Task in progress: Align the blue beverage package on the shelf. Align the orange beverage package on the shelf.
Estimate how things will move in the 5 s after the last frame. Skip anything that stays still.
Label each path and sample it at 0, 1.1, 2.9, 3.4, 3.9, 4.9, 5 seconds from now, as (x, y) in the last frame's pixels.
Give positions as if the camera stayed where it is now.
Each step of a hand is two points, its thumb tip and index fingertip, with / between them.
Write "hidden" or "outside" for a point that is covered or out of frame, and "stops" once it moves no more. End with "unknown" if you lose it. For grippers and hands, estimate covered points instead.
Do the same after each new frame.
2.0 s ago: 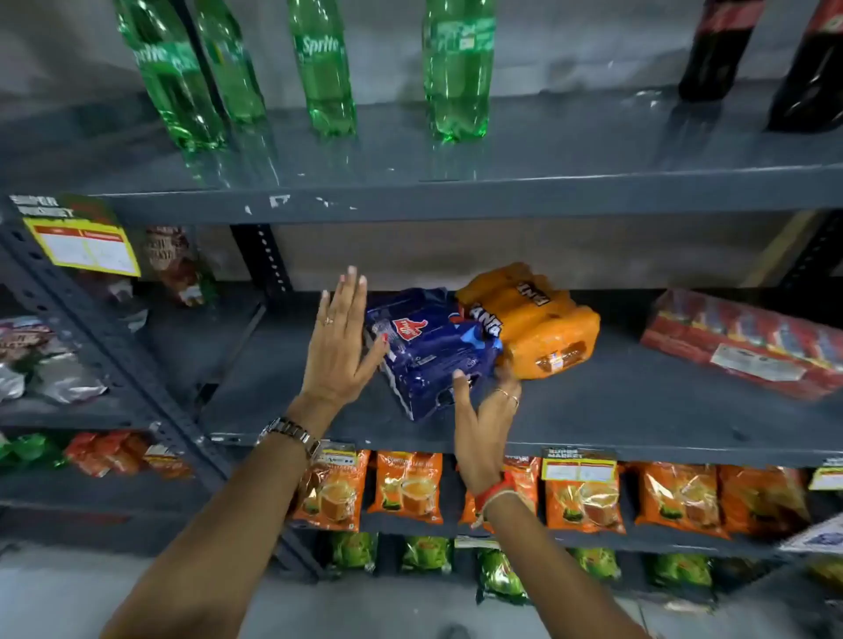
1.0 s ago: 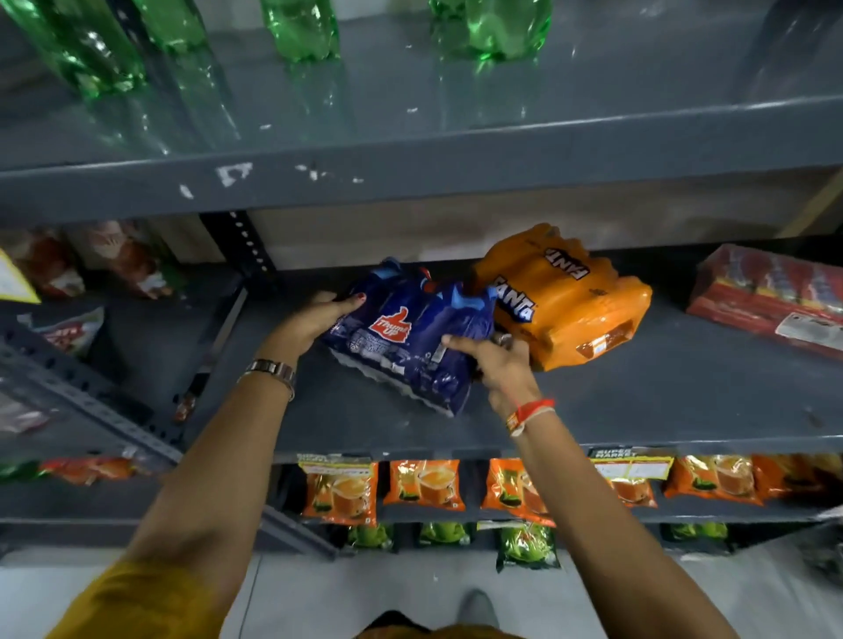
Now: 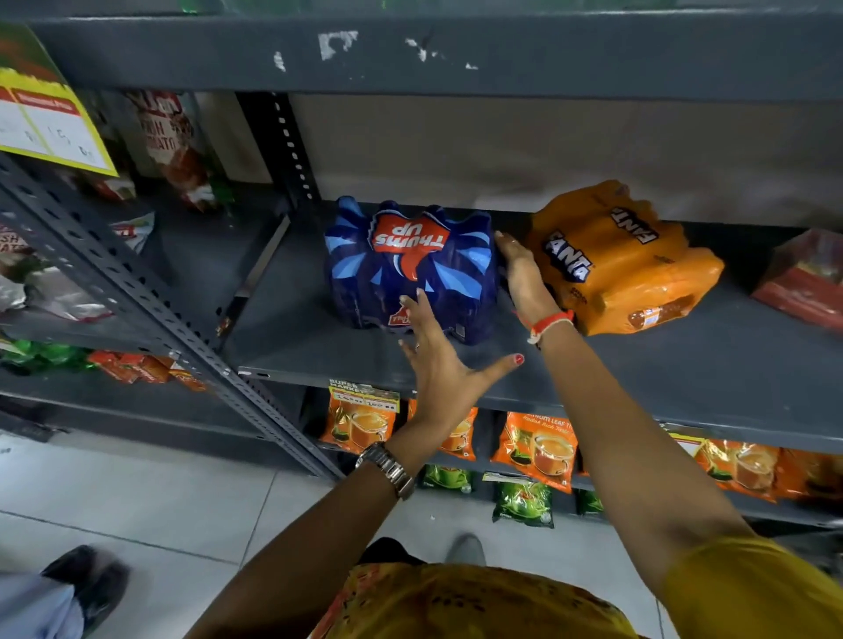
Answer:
blue Thums Up bottle pack: (412, 267) (378, 268) (358, 308) stops
orange Fanta bottle pack: (624, 261) (624, 261) hidden (596, 279) (600, 293) (640, 294) (642, 292)
left hand: (519, 357)/(421, 290) (307, 276)/(299, 273) unknown
right hand: (495, 238)/(479, 241) (461, 243)/(466, 247) unknown

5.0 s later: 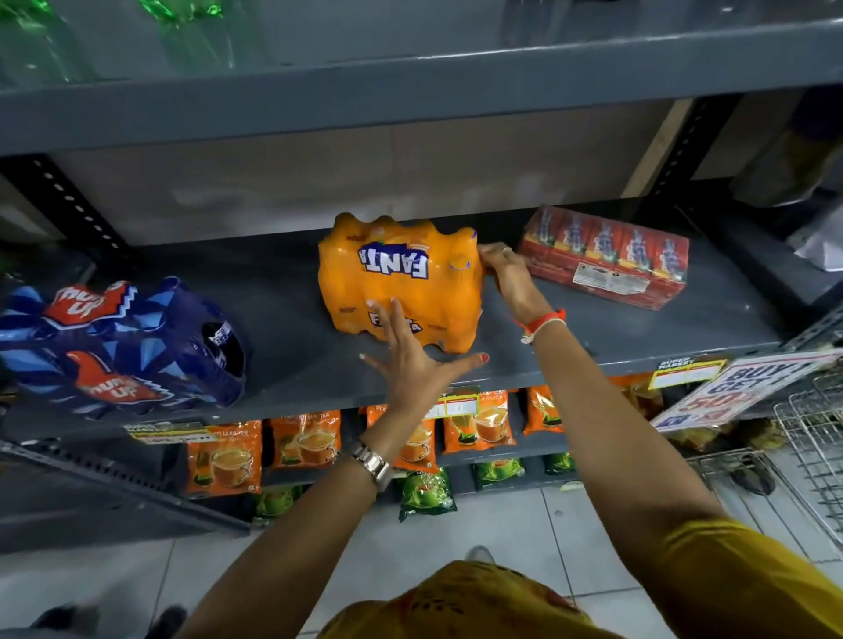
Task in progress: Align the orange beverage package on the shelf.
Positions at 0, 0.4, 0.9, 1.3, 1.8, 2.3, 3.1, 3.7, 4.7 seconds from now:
orange Fanta bottle pack: (402, 282) (403, 275) (400, 272) (415, 288) (418, 319) (431, 318) (419, 318) (419, 317) (428, 316)
left hand: (483, 354)/(394, 298) (357, 319)/(363, 281) (375, 289)/(355, 299) (351, 295)/(346, 304) (348, 320)/(344, 327) (359, 316)/(354, 318) (347, 316)/(346, 321) (350, 316)/(346, 322) (352, 315)/(353, 315)
right hand: (481, 255)/(465, 260) (421, 305)/(409, 313) (456, 205)/(455, 220) (473, 243)/(480, 259) (481, 280)/(491, 297) (500, 287)/(509, 300) (484, 287)/(499, 296) (485, 286)/(497, 294) (484, 295)/(497, 296)

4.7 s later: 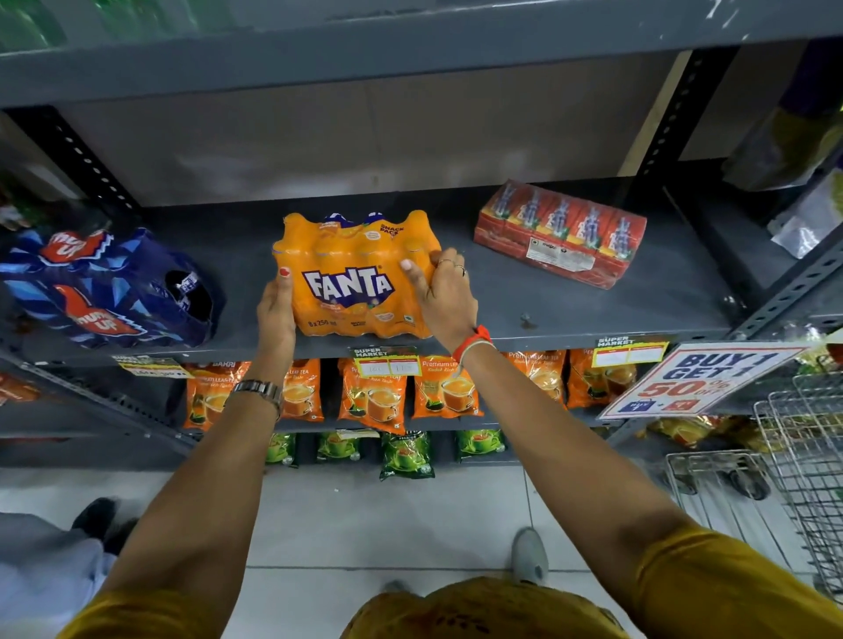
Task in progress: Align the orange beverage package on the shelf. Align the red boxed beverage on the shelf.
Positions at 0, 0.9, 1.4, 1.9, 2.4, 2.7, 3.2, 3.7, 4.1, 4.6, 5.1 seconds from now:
red Maaza juice carton pack: (560, 233) (545, 238) (544, 242) (540, 247) (564, 255) (571, 259) (586, 254) (563, 252) (564, 248) (609, 275) (615, 285)
left hand: (288, 269)/(293, 271) (563, 292)/(556, 284) (516, 248)/(482, 244) (536, 255)/(512, 265) (530, 286)/(498, 246) (531, 289)/(496, 272) (610, 267)/(571, 236) (510, 271)/(506, 265) (559, 264)/(531, 255) (562, 282)/(553, 268) (565, 287)/(554, 271)
right hand: (402, 257)/(429, 262) (604, 210)/(615, 208) (570, 241)/(574, 251) (585, 209)/(606, 202) (643, 280)/(661, 264) (670, 236)/(683, 212) (689, 279)/(665, 282) (663, 220)/(653, 218) (645, 202)/(644, 210) (713, 254)/(716, 262) (724, 269)/(727, 280)

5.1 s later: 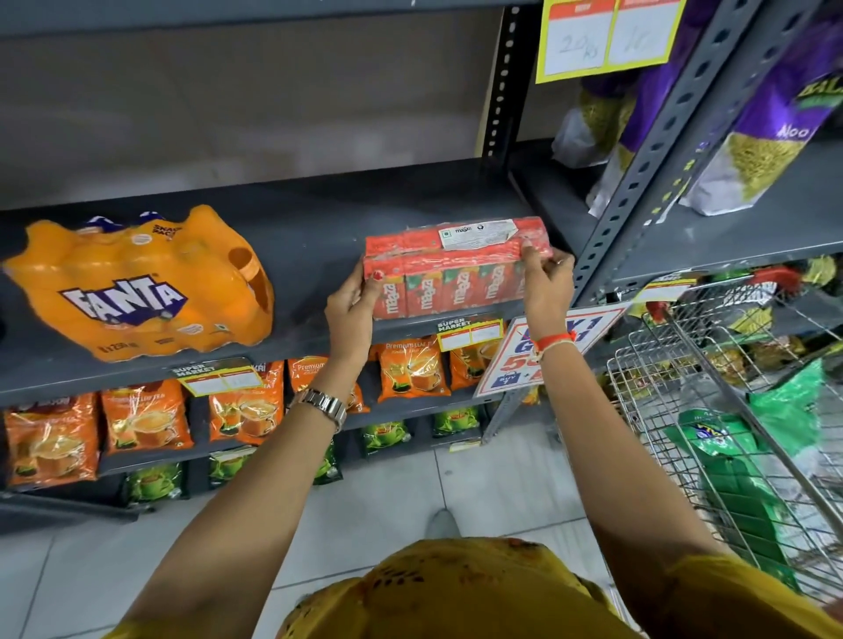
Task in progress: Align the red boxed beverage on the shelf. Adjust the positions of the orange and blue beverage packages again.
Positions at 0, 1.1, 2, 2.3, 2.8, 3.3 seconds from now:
blue Thums Up bottle pack: (12, 266) (12, 266) (12, 266) (12, 266) outside outside
orange Fanta bottle pack: (142, 285) (142, 285) (158, 286) stops
red Maaza juice carton pack: (456, 267) (480, 267) (480, 267) (480, 267) hidden hidden
left hand: (380, 276)/(375, 260) (75, 353)/(64, 340) (31, 332)/(54, 310) outside outside outside
right hand: (527, 244)/(537, 254) (317, 312)/(323, 300) (210, 290)/(255, 280) (99, 388)/(98, 381) outside outside

